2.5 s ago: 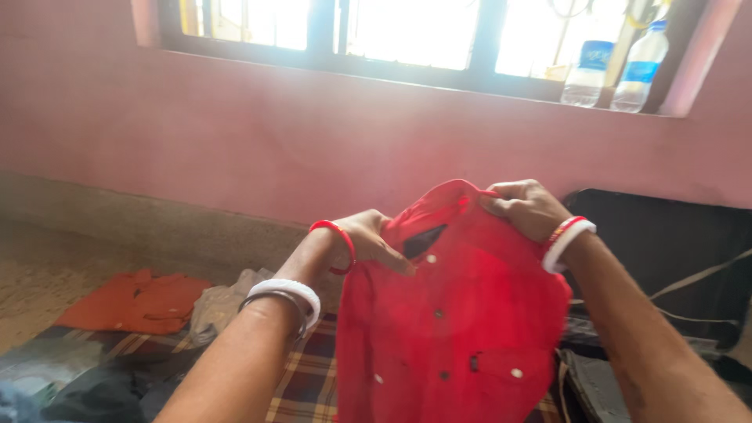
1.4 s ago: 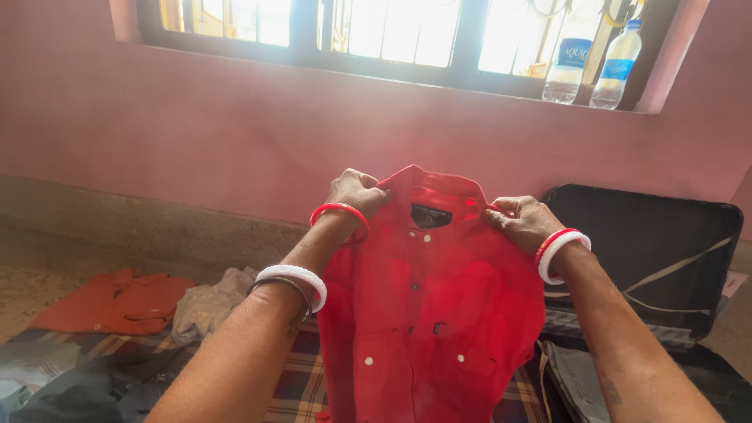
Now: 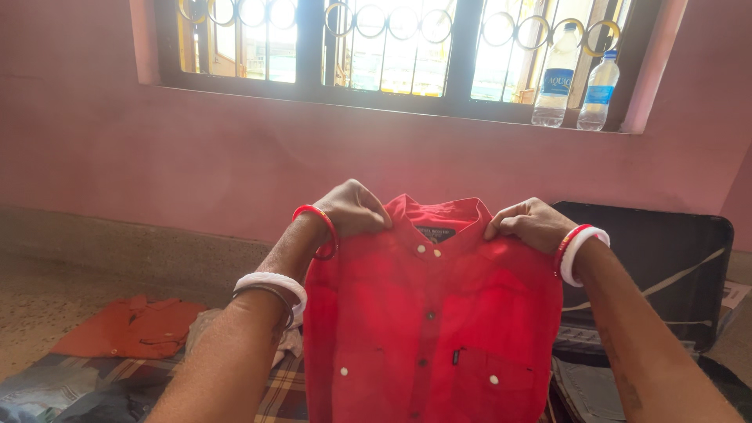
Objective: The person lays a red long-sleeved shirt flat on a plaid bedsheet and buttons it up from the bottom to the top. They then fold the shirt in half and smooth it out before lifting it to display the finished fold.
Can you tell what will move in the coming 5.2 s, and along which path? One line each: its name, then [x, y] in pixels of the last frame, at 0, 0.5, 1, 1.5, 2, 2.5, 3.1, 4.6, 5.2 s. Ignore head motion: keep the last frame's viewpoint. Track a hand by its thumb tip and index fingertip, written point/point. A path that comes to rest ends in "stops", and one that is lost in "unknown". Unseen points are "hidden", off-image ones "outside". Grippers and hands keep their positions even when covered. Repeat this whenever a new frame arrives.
red long-sleeved shirt: [430, 341] [427, 320] [429, 293] [440, 268] [432, 268] [441, 265] [444, 308] [410, 406] [411, 412]
left hand: [376, 225]/[384, 225] [364, 200]/[381, 194] [368, 170]/[377, 177] [378, 126]/[379, 127] [373, 139]/[374, 124] [378, 116]/[378, 112] [374, 172]/[364, 181] [362, 299]/[363, 298] [360, 308]/[357, 311]
right hand: [503, 229]/[490, 240] [527, 208]/[490, 202] [523, 194]/[494, 180] [549, 158]/[525, 139] [556, 142]/[526, 127] [572, 116]/[559, 108] [563, 181]/[528, 171] [464, 314]/[445, 301] [445, 319]/[436, 309]

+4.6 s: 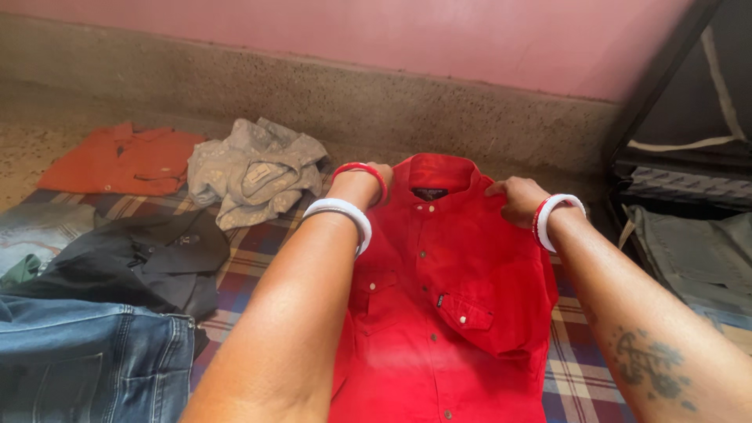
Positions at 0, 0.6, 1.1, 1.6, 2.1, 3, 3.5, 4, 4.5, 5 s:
red long-sleeved shirt: [437, 317] [437, 320] [434, 323] [428, 342] [426, 339] [423, 334] [428, 332] [420, 337] [428, 331] [432, 331]
left hand: [377, 191]/[378, 189] [374, 202]/[370, 204] [394, 214]/[391, 213] [406, 275]/[404, 241] [359, 263]/[362, 252] [372, 291]/[375, 272] [352, 275]/[349, 246] [390, 330]/[384, 274] [392, 329]/[384, 270] [358, 313]/[359, 275]
right hand: [515, 210]/[488, 193] [487, 216]/[473, 203] [471, 218]/[458, 216] [476, 263]/[481, 228] [502, 296]/[494, 256] [509, 296]/[512, 273] [537, 298]/[563, 262] [530, 296]/[538, 294] [549, 289]/[569, 258] [493, 334]/[498, 296]

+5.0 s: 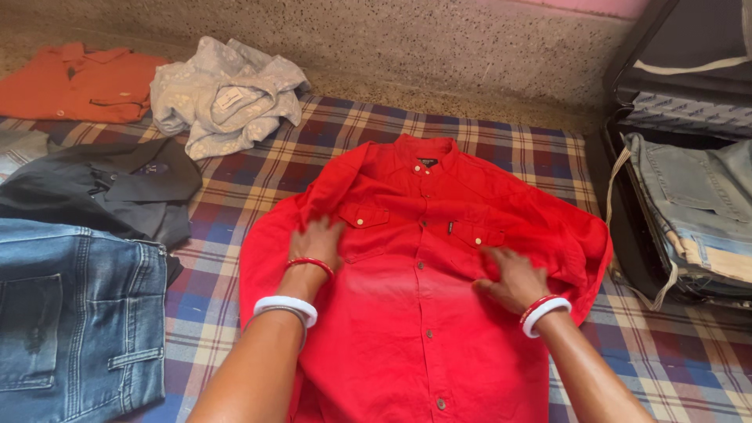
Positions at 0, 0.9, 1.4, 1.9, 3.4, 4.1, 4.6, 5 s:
red long-sleeved shirt: [417, 282] [419, 274] [420, 277] [429, 305] [428, 325] [420, 325] [415, 334] [415, 333]
left hand: [342, 264]/[343, 225] [341, 254]/[342, 239] [344, 246]/[347, 243] [334, 272]/[333, 271] [348, 289]/[359, 224] [408, 268]/[405, 213] [401, 271]/[399, 213] [411, 247]/[406, 231]
right hand: [479, 286]/[487, 248] [506, 278]/[478, 256] [501, 278]/[479, 255] [535, 320]/[493, 315] [553, 311]/[531, 268] [415, 265]/[433, 239] [406, 245]/[422, 236] [414, 237]/[422, 235]

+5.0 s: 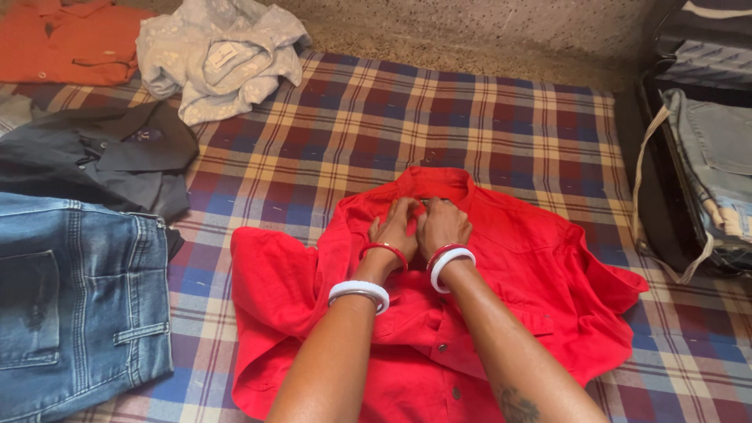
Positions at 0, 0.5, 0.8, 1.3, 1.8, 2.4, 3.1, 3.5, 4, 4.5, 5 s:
left hand: [420, 223]/[415, 206] [417, 224]/[426, 207] [413, 232]/[420, 209] [424, 226]/[421, 213] [435, 225]/[431, 221] [434, 222]/[436, 221] [417, 226]/[415, 198] [414, 234]/[409, 192] [440, 233]/[436, 207] [429, 239]/[429, 227] [432, 239]/[435, 235]
right hand: [424, 212]/[432, 211] [427, 213]/[432, 215] [422, 215]/[426, 213] [433, 218]/[439, 222] [442, 221]/[446, 225] [449, 220]/[448, 226] [448, 224]/[457, 209] [431, 228]/[442, 219] [453, 227]/[450, 230] [451, 227]/[446, 225] [453, 221]/[446, 229]

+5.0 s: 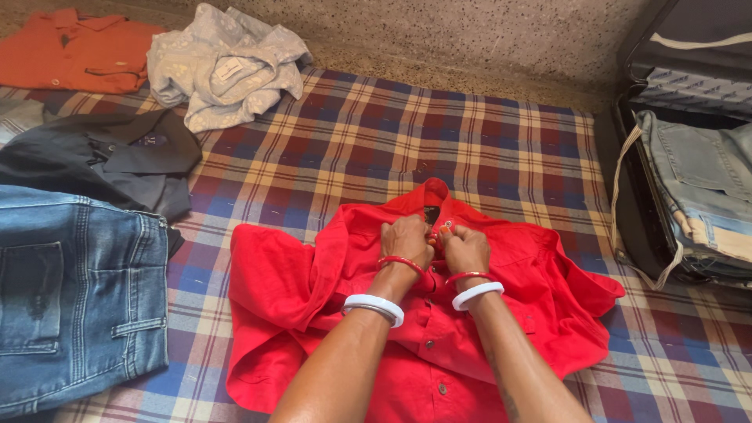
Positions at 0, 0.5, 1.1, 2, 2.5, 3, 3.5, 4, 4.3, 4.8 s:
red long-sleeved shirt: [425, 311] [425, 310] [425, 313] [420, 288] [423, 285] stops
left hand: [425, 246]/[427, 243] [423, 239]/[423, 235] [368, 219]/[366, 212] [421, 244]/[418, 191] [430, 241]/[438, 192] [432, 226]/[443, 187] [431, 231]/[435, 198] [433, 229]/[437, 195] [432, 228]/[438, 196] [429, 229]/[426, 194]
right hand: [445, 230]/[438, 237] [456, 222]/[449, 226] [484, 234]/[492, 225] [426, 232]/[446, 222] [446, 221]/[450, 221] [446, 226]/[443, 228] [446, 227]/[443, 229] [443, 220]/[445, 225] [449, 227]/[444, 226] [455, 225]/[451, 227]

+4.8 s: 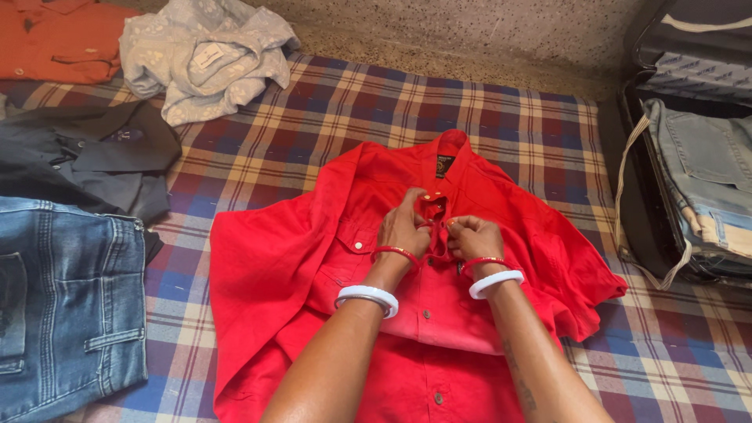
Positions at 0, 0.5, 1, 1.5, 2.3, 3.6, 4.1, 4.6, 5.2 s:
red long-sleeved shirt: [425, 288] [421, 290] [424, 294] [424, 265] [427, 276] [423, 275] [420, 276] [421, 272] [431, 261]
left hand: [425, 229]/[423, 192] [366, 207]/[362, 152] [364, 195]/[348, 188] [395, 213]/[384, 157] [430, 233]/[425, 180] [422, 229]/[428, 197] [396, 202]/[397, 167] [357, 191]/[328, 137] [378, 136]/[352, 110]
right hand: [452, 223]/[448, 226] [478, 231]/[527, 182] [499, 221]/[510, 216] [467, 192]/[476, 180] [442, 217]/[445, 214] [451, 227]/[447, 228] [480, 219]/[508, 193] [488, 226]/[538, 171] [510, 171]/[539, 149]

